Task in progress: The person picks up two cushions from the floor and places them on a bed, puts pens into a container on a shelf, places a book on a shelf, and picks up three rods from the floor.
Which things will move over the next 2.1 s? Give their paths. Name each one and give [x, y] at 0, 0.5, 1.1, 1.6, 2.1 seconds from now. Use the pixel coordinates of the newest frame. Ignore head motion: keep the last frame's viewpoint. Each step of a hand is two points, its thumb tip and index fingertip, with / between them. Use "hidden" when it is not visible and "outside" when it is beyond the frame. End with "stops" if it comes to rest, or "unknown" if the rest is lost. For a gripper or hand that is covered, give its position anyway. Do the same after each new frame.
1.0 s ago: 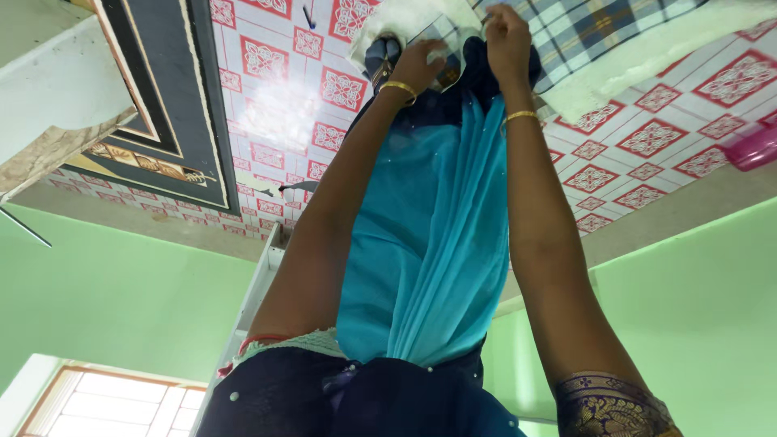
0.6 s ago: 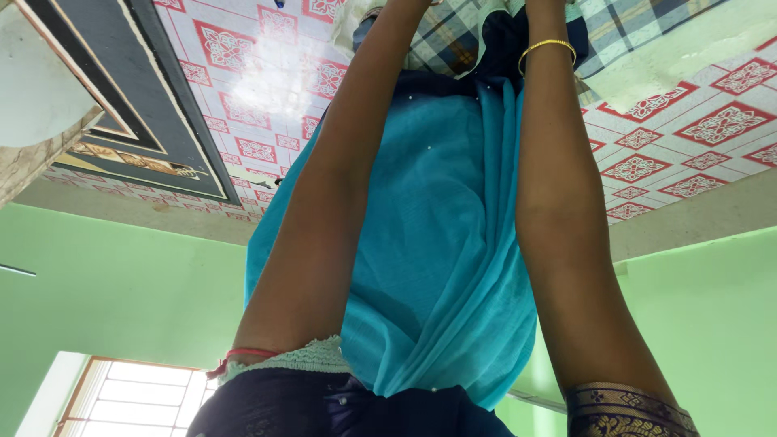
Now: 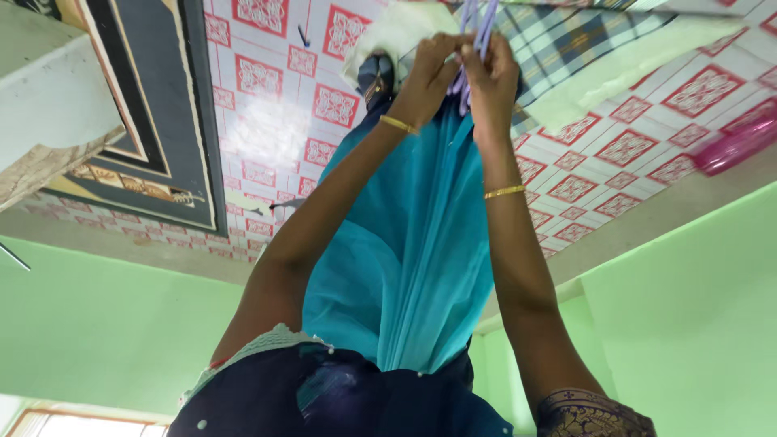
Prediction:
left hand: [455, 64]/[464, 39] [533, 433]/[520, 387] outside unknown
right hand: [467, 46]/[465, 42] outside outside unknown

